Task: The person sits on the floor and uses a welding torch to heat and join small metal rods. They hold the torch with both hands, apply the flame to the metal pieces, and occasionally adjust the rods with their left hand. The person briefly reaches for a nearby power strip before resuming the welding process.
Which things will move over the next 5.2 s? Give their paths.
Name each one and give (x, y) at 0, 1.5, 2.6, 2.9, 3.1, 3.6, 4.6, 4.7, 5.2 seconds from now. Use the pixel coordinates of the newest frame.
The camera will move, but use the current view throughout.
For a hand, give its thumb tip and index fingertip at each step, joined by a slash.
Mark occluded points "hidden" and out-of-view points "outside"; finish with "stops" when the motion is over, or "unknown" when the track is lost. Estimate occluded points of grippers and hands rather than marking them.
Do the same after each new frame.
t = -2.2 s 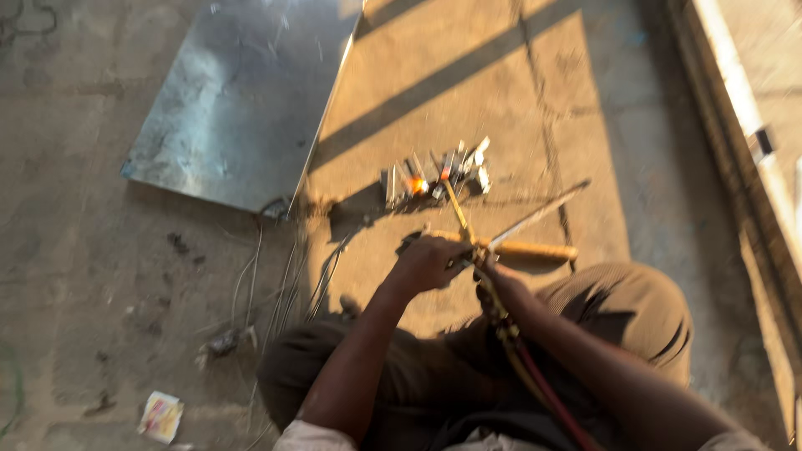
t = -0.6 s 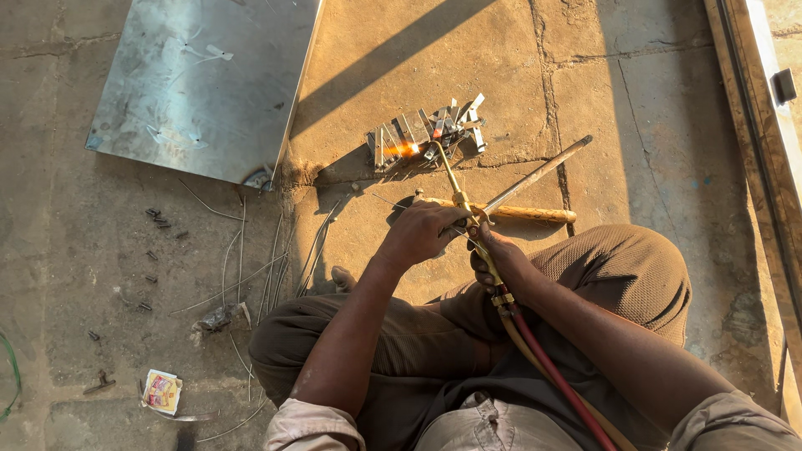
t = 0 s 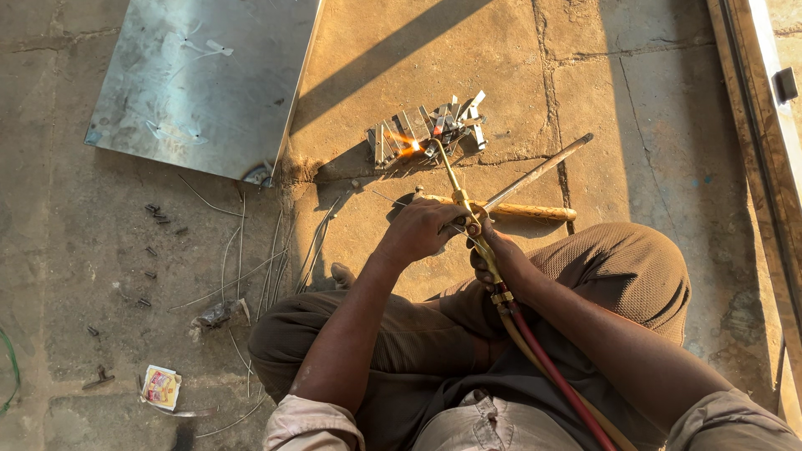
brass welding torch with hoses: (475, 225) (476, 225) (475, 225) (476, 226) (477, 226) (479, 228) (486, 235) stops
right hand: (490, 219)/(471, 249) (479, 224)/(472, 248) (479, 227)/(472, 250) (480, 229)/(473, 251) (481, 229)/(475, 251) (475, 235)/(477, 250) (466, 248)/(485, 252) stops

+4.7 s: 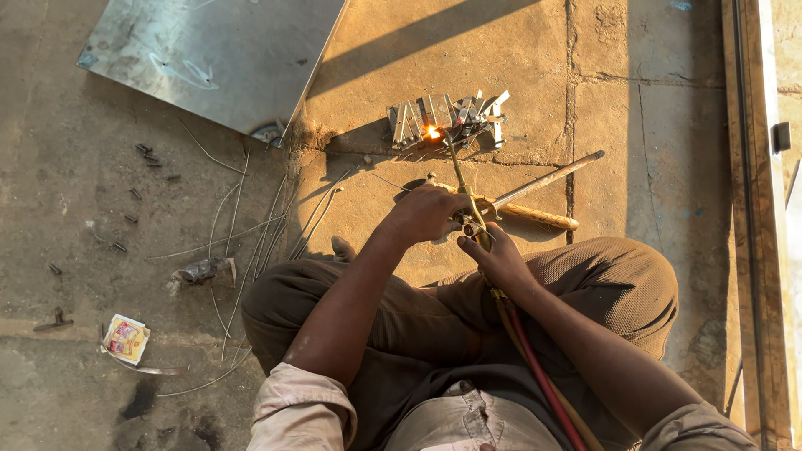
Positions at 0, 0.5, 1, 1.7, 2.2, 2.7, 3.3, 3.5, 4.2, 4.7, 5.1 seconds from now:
left hand: (456, 228)/(465, 211) (457, 229)/(464, 213) (457, 224)/(464, 208) (472, 222)/(475, 204) (474, 222)/(475, 206) stops
right hand: (460, 240)/(478, 247) (459, 245)/(478, 245) (459, 241)/(479, 241) (475, 228)/(482, 237) (479, 225)/(481, 238) (483, 226)/(483, 240) (482, 227)/(483, 241) (481, 226)/(482, 240) (496, 227)/(474, 242) stops

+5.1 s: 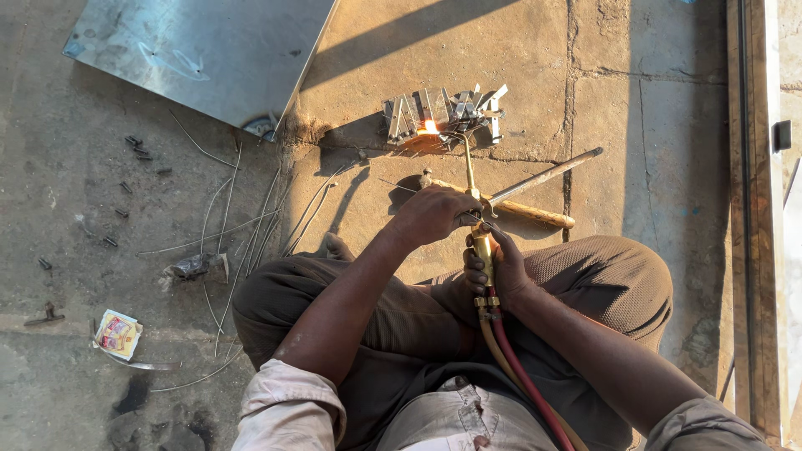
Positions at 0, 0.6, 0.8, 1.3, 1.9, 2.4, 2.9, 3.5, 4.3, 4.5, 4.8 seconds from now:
brass welding torch with hoses: (479, 223) (484, 225) (484, 225) (487, 226) (519, 223) (548, 187) hidden hidden hidden hidden hidden
thin metal filler rod: (432, 199) (438, 200) (438, 200) (441, 200) (481, 202) (519, 203) (484, 217) (92, 332) (18, 364) (21, 382) outside
left hand: (475, 222)/(475, 210) (478, 223)/(483, 209) (477, 221)/(483, 210) (481, 223)/(485, 212) (506, 214)/(515, 202) (536, 204)/(556, 187) (494, 201)/(508, 197) (119, 326)/(105, 303) (51, 370)/(29, 360) (53, 380)/(33, 370) (9, 396)/outside
right hand: (495, 227)/(469, 242) (500, 230)/(474, 245) (499, 230)/(474, 244) (503, 231)/(478, 246) (535, 222)/(520, 233) (541, 203)/(564, 171) (529, 164)/(549, 131) (487, 158)/(496, 123) (280, 80)/(257, 47) outside outside

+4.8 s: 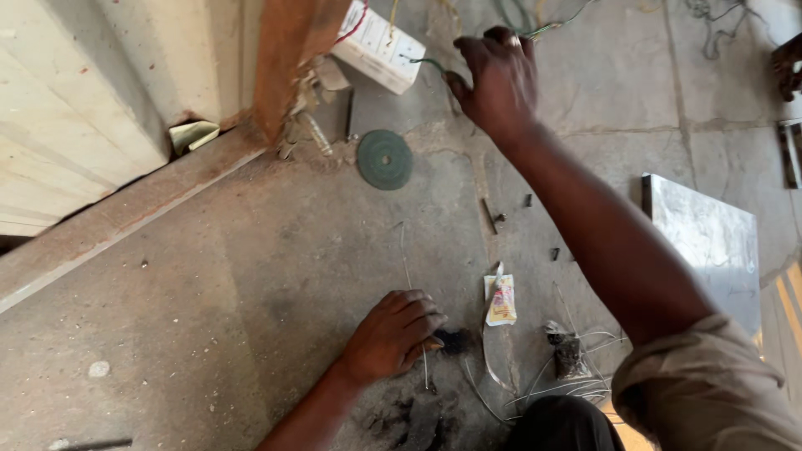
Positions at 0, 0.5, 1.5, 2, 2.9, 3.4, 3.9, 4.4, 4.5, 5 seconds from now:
thin metal filler rod: (414, 304) (418, 304) (426, 303) (429, 305) (433, 302) (430, 306) (432, 304) (427, 332) (414, 333) hidden
green electrical wire: (457, 78) (453, 56) (431, 38) (432, 39) (437, 52) (437, 55) (469, 93) (469, 93) hidden hidden
left hand: (441, 347)/(441, 319) (451, 347)/(447, 320) (459, 352)/(455, 322) (459, 350)/(459, 320) (453, 355)/(461, 320) (450, 353)/(456, 321) (453, 354)/(458, 321) (420, 343)/(435, 318) (401, 335)/(418, 317) (302, 258)/(294, 256)
right hand: (447, 70)/(455, 41) (442, 52)/(449, 54) (434, 39)/(427, 41) (441, 27)/(438, 28) (433, 53)/(448, 43) (449, 74)/(454, 45) (450, 76)/(461, 37) (536, 200)/(555, 161) (588, 241)/(613, 207) outside

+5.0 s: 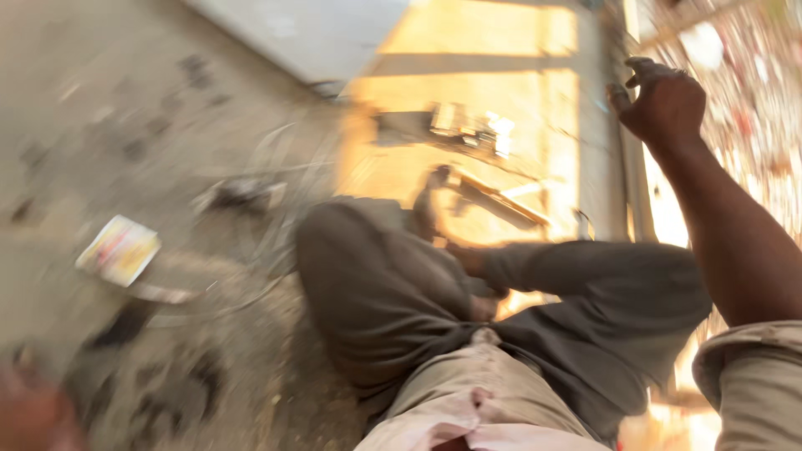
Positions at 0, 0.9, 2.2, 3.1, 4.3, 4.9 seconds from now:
brass welding torch with hoses: hidden hidden (549, 178) (557, 201) (541, 207) (551, 208)
thin metal filler rod: hidden hidden hidden (548, 203) (531, 207) (546, 208)
left hand: (63, 333)/(60, 338) (265, 177)/(271, 161) (440, 100)/(443, 96) (555, 200)/(564, 182) (536, 205)/(543, 191) (552, 205)/(558, 189)
right hand: (608, 97)/(626, 75) (604, 298)/(589, 298) (547, 185)/(557, 183) (554, 215)/(561, 210) (537, 217)/(546, 212) (554, 219)/(558, 216)

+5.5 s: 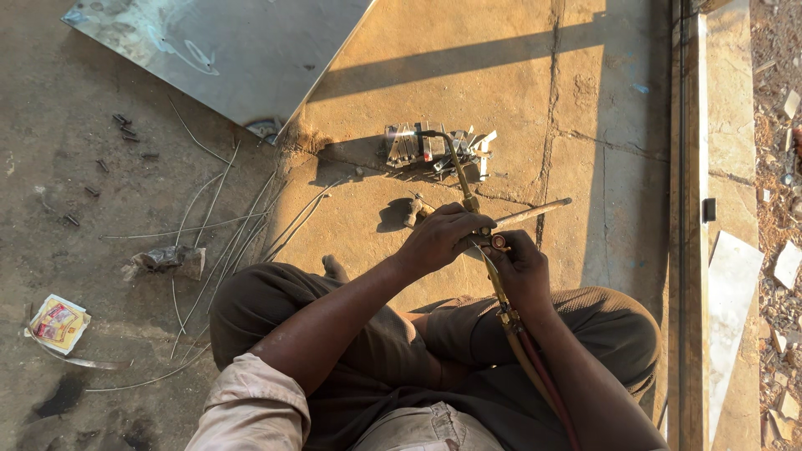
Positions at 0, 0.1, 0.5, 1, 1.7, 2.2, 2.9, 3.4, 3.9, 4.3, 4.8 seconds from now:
brass welding torch with hoses: (484, 238) (483, 239) (482, 237) (495, 236) (541, 241) (512, 217) (511, 235) (506, 233) (505, 229) stops
thin metal filler rod: (474, 244) (472, 244) (467, 240) (443, 228) (382, 169) (380, 157) (389, 146) (395, 136) (412, 143) (458, 202) (462, 208)
left hand: (481, 243)/(491, 223) (480, 243)/(491, 224) (477, 243)/(487, 224) (440, 235)/(459, 214) (383, 142)/(380, 144) (377, 138)/(374, 145) (388, 119)/(391, 117) (390, 115)/(393, 121) (411, 133)/(417, 131) (493, 225)/(509, 207) (494, 229)/(500, 214)
right hand: (487, 249)/(495, 242) (486, 250)/(494, 243) (485, 250)/(495, 241) (491, 274)/(504, 226) (563, 232)/(527, 251) (533, 212)/(504, 233) (528, 218)/(503, 239) (520, 222)/(499, 244) stops

